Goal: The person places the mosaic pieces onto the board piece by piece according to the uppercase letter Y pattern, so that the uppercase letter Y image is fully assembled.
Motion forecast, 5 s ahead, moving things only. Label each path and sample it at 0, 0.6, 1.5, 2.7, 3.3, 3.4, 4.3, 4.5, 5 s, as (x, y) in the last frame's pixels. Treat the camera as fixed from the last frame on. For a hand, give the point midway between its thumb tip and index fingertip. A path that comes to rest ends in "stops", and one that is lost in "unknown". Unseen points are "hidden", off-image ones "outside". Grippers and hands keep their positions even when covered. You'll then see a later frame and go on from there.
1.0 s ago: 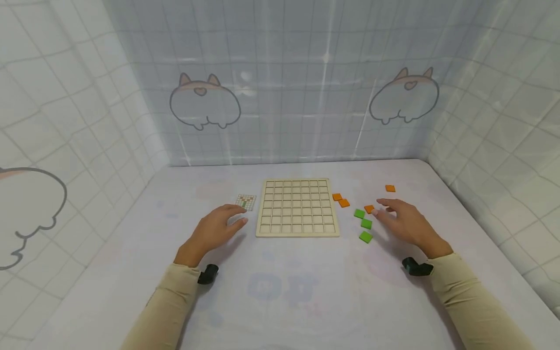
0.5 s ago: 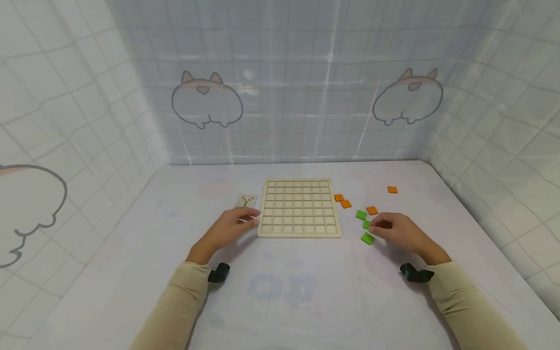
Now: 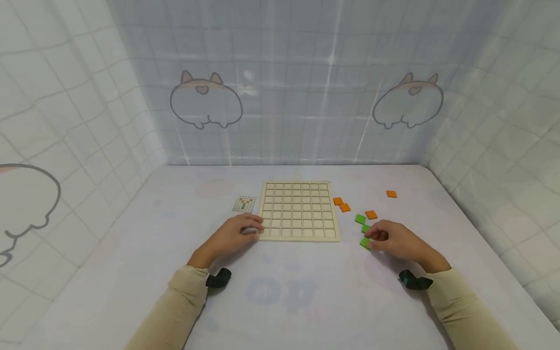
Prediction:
green square mosaic tile: (366, 243) (365, 243) (365, 235) (329, 220) (306, 217) (304, 216) (299, 223) stops
right hand: (361, 243) (360, 243) (357, 235) (323, 219) (299, 214) (298, 214) (292, 221) stops

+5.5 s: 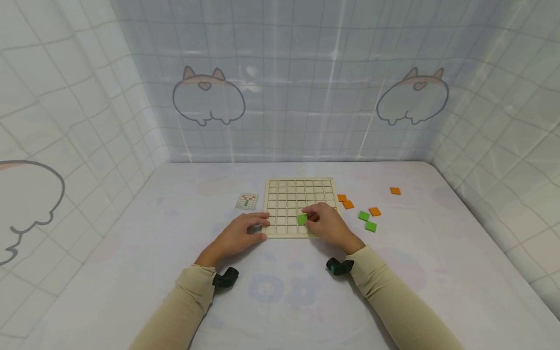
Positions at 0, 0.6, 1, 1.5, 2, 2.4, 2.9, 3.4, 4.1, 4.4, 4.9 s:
green square mosaic tile: (370, 227) (370, 227) (370, 227) (370, 227) (370, 227) (370, 227) (369, 226) (368, 225) (363, 217) (358, 217) (354, 217)
right hand: (296, 219) (297, 218) (306, 214) (342, 214) (365, 215) (364, 224) (363, 228) (361, 227) (355, 218) (350, 218) (347, 218)

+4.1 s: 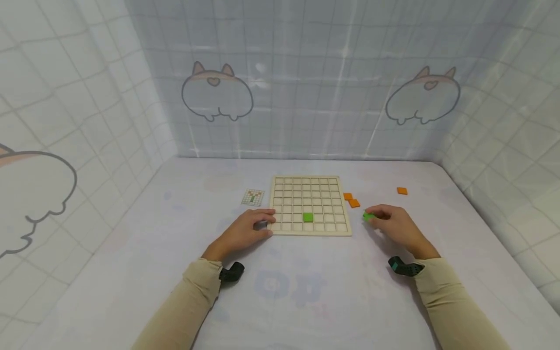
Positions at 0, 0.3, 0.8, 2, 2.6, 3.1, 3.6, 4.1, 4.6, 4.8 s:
green square mosaic tile: (369, 217) (364, 217) (360, 217) (319, 207) (311, 206) (309, 208) stops
right hand: (361, 217) (356, 217) (353, 217) (313, 207) (304, 207) stops

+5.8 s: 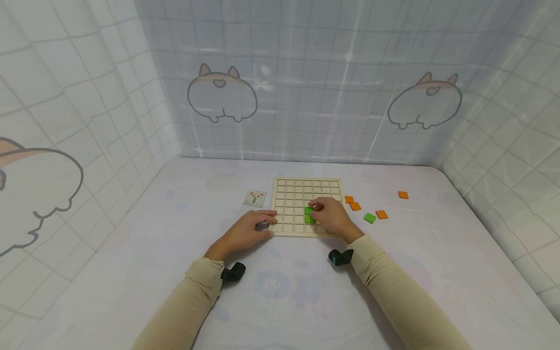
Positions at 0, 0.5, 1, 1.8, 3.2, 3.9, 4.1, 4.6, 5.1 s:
right hand: (302, 211) (304, 211) (307, 209) (356, 212) (369, 218) (367, 220) (368, 220) (369, 219) (369, 211)

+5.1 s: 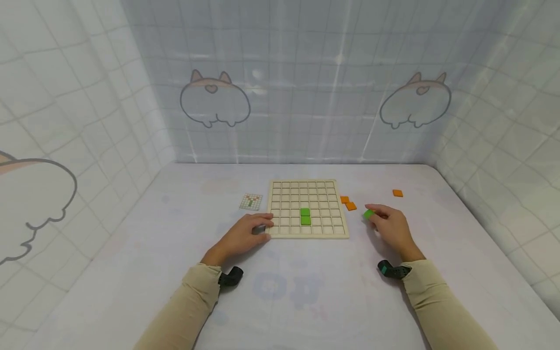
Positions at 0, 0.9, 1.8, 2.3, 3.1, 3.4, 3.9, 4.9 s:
green square mosaic tile: (369, 214) (365, 211) (345, 216) (330, 208) (311, 199) (311, 198) (309, 201) (304, 204)
right hand: (364, 211) (358, 212) (338, 217) (324, 209) (305, 198) (304, 197) (302, 200) (297, 204)

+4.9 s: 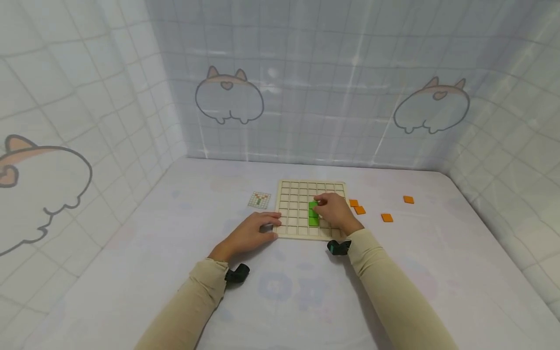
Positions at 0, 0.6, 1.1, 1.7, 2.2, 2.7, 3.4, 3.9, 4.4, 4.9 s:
right hand: (306, 205) (306, 206) (306, 203) (326, 206) (362, 207) (386, 206) (381, 217) (384, 217) (386, 211) (386, 210)

